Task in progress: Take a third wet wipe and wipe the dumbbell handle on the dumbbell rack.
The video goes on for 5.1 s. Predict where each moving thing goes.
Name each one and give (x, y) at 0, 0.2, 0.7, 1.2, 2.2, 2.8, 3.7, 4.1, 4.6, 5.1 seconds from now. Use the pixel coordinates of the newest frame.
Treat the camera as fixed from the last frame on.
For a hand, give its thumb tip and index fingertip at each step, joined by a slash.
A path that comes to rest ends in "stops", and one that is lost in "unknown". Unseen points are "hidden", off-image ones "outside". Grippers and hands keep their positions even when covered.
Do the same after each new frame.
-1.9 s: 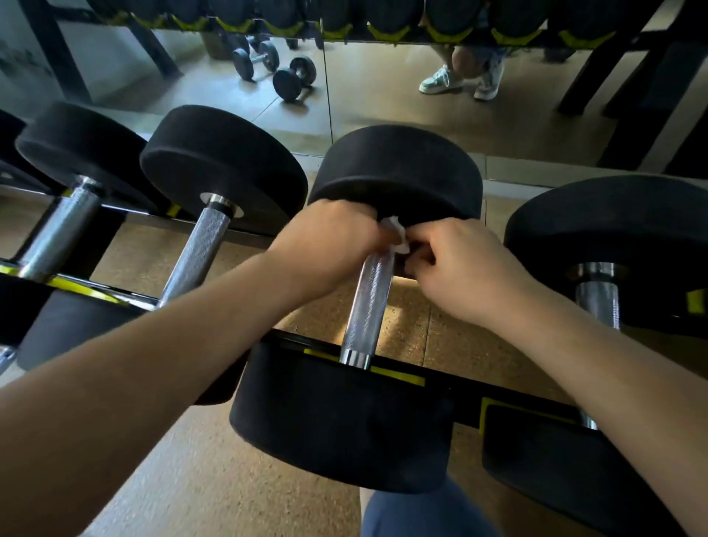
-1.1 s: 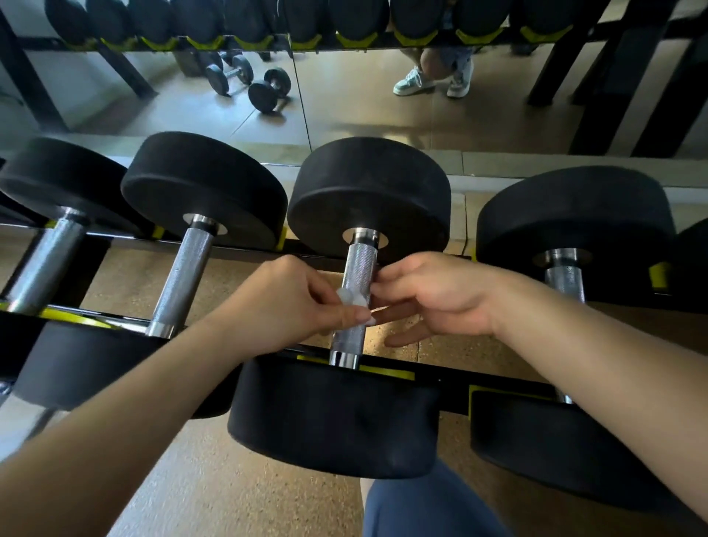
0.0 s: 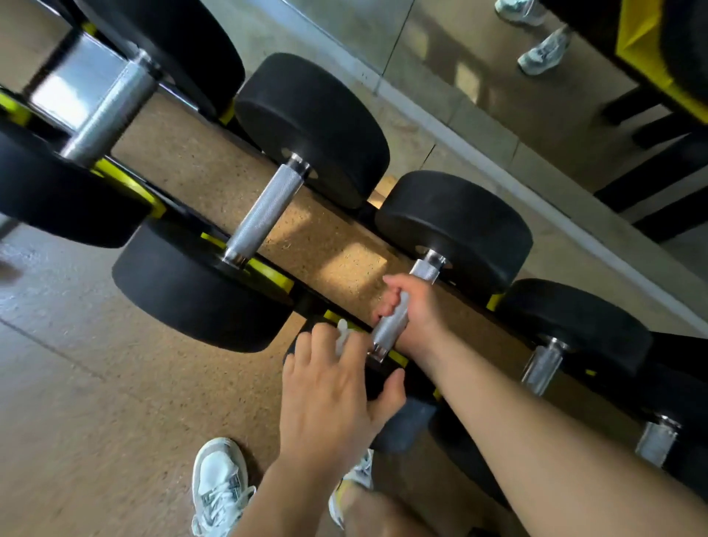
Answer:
white wet wipe: (342, 335) (322, 309) (408, 257) (440, 268) (383, 335) (203, 277) (209, 252) (225, 238) (255, 203) (282, 165)
left hand: (399, 372)/(363, 360) (368, 338)/(352, 322) (417, 271)/(410, 240) (426, 252)/(431, 249) (366, 318)/(373, 313) (173, 246)/(184, 262) (199, 293)/(122, 212) (191, 265)/(192, 207) (230, 215)/(241, 214) (270, 176)/(265, 186)
right hand: (379, 282)/(402, 293) (380, 286)/(395, 289) (436, 302)/(429, 272) (435, 281)/(441, 254) (394, 330)/(396, 335) (192, 270)/(208, 197) (214, 264)/(218, 270) (225, 241)/(222, 242) (273, 193)/(262, 194) (281, 170)/(282, 179)

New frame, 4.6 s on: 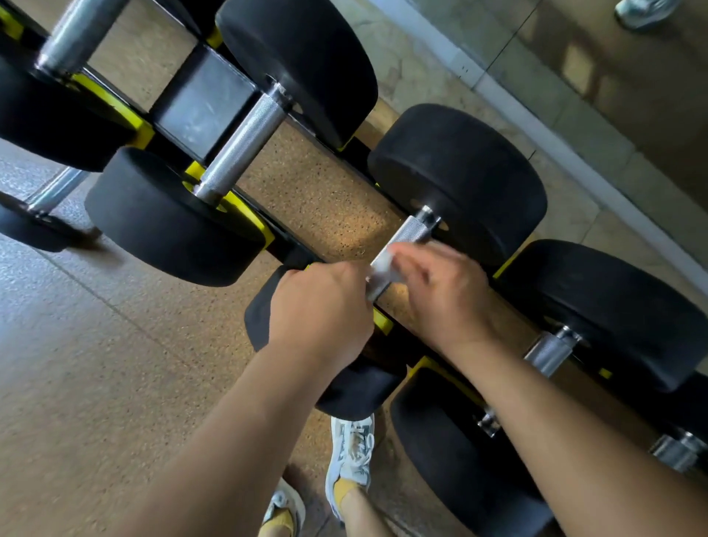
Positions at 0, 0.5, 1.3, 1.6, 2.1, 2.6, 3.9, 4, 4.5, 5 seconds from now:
white wet wipe: (384, 266) (417, 226) (432, 220) (422, 214) (417, 230) (405, 227) (395, 248) (400, 245) (366, 296) (356, 307)
left hand: (361, 282)/(368, 276) (403, 238)/(392, 244) (432, 221)/(415, 244) (427, 229)/(413, 205) (418, 266)/(396, 212) (387, 273)/(392, 267) (396, 259)/(383, 258) (391, 254)/(385, 251) (338, 271)/(346, 279) (328, 275)/(344, 262)
right hand: (403, 255)/(389, 252) (414, 231)/(417, 244) (434, 252)/(432, 237) (431, 239)/(425, 234) (421, 253)/(416, 248) (409, 240)/(408, 221) (411, 266)/(410, 249) (381, 283)/(390, 252) (365, 295)/(353, 279) (353, 297)/(350, 294)

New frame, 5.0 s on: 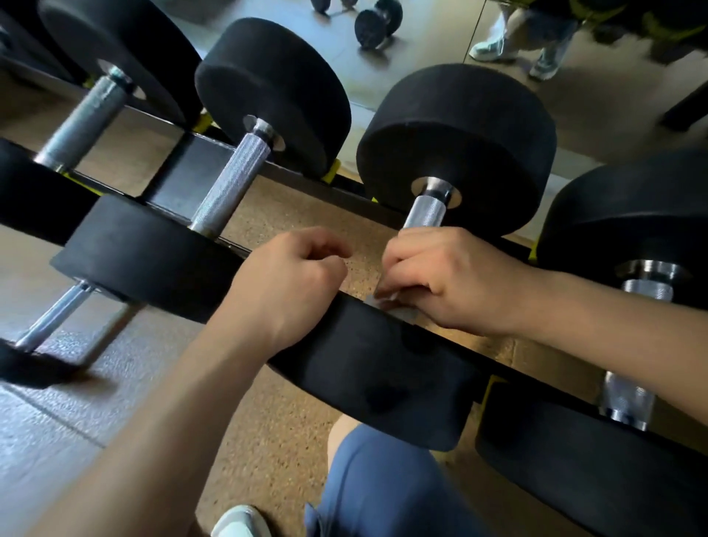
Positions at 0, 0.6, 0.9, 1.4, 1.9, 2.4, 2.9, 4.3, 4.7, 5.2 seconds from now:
white wet wipe: (387, 303) (393, 305) (395, 263) (378, 289) (376, 267) (407, 270) (430, 237) (433, 219) (438, 221) (429, 228)
left hand: (345, 256)/(360, 249) (409, 344)/(332, 232) (432, 354)/(359, 228) (420, 320)/(377, 233) (386, 254)/(392, 237) (398, 294)/(395, 254) (433, 255)/(402, 252) (439, 236)/(409, 226) (446, 220)/(425, 220) (429, 223)/(427, 205)
right hand: (381, 289)/(376, 291) (381, 289)/(368, 288) (399, 257)/(394, 255) (378, 274)/(377, 272) (369, 249)/(369, 244) (419, 257)/(426, 255) (451, 240)/(454, 256) (441, 215)/(445, 217) (446, 227)/(429, 220) (447, 204)/(442, 205)

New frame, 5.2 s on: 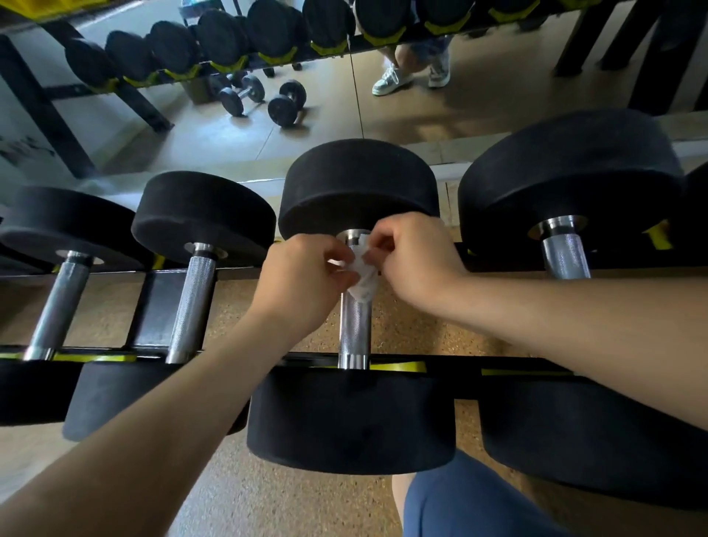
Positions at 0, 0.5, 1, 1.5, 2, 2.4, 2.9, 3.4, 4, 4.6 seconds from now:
white wet wipe: (361, 271) (364, 294) (368, 317) (351, 330) (346, 249) (364, 248) (349, 324) (279, 293) outside outside
left hand: (358, 268)/(351, 253) (364, 272)/(368, 272) (389, 295)/(378, 294) (340, 331)/(329, 315) (339, 230)/(339, 262) (355, 239)/(353, 244) (346, 310)/(332, 308) (268, 262)/(293, 281) outside outside
right hand: (365, 247)/(362, 249) (386, 261)/(367, 267) (392, 297)/(372, 288) (348, 318)/(345, 310) (377, 263)/(362, 236) (384, 260)/(353, 263) (367, 318)/(353, 317) (281, 281)/(265, 272) (58, 150)/(21, 174) outside

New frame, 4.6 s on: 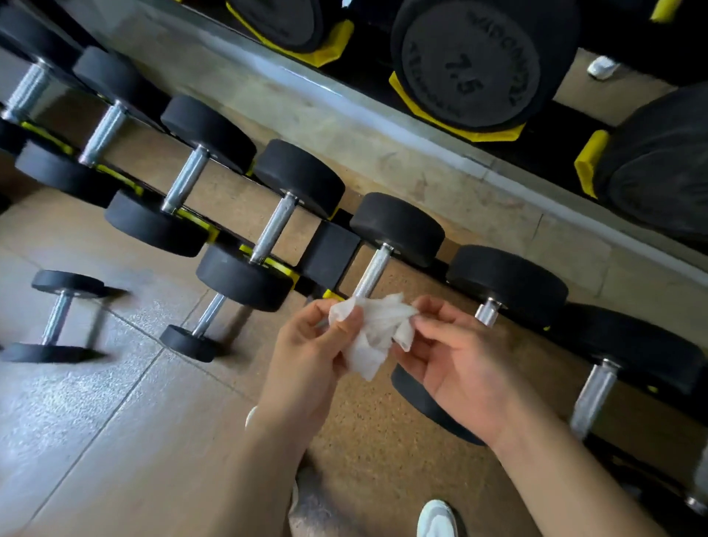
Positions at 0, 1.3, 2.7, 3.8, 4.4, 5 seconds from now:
white wet wipe: (374, 329) (378, 263) (368, 274) (369, 271) (364, 288) (359, 283)
left hand: (359, 311)/(362, 314) (368, 265)/(376, 260) (356, 278)/(359, 279) (356, 299)/(359, 278) (356, 300)/(364, 268) (352, 282)/(358, 269)
right hand: (411, 321)/(407, 304) (385, 260)/(392, 253) (373, 275)/(372, 278) (364, 272)/(365, 276) (358, 283)/(359, 288) (358, 277)/(361, 285)

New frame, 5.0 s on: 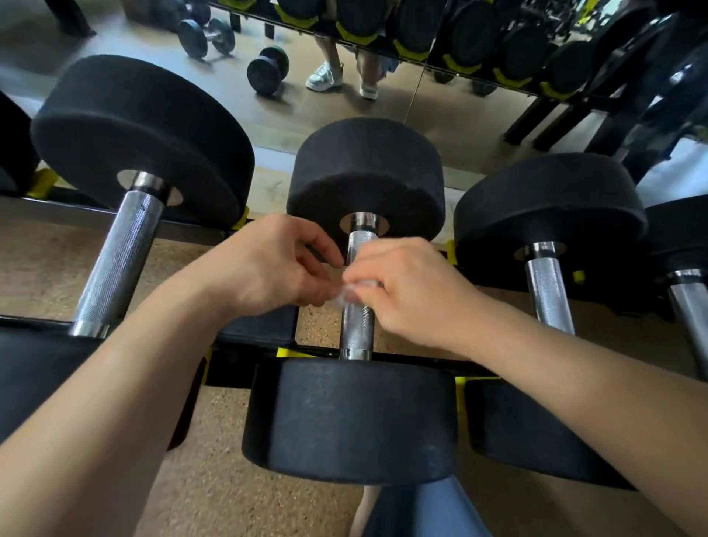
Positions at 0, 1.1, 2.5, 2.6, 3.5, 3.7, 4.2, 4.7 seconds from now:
white wet wipe: (352, 293) (362, 229) (375, 234) (365, 231) (370, 233) (354, 236) (341, 293) (358, 344)
left hand: (338, 298)/(340, 269) (348, 212)/(347, 230) (374, 217)/(362, 230) (356, 217)/(350, 237) (349, 241)/(337, 271) (335, 256)/(356, 252) (342, 307)/(336, 319) (362, 345)/(352, 333)
right hand: (348, 281)/(356, 298) (377, 226)/(369, 229) (377, 253)/(371, 234) (379, 244)/(371, 229) (385, 240)/(377, 209) (351, 252)/(340, 217) (362, 297)/(355, 308) (369, 332)/(360, 333)

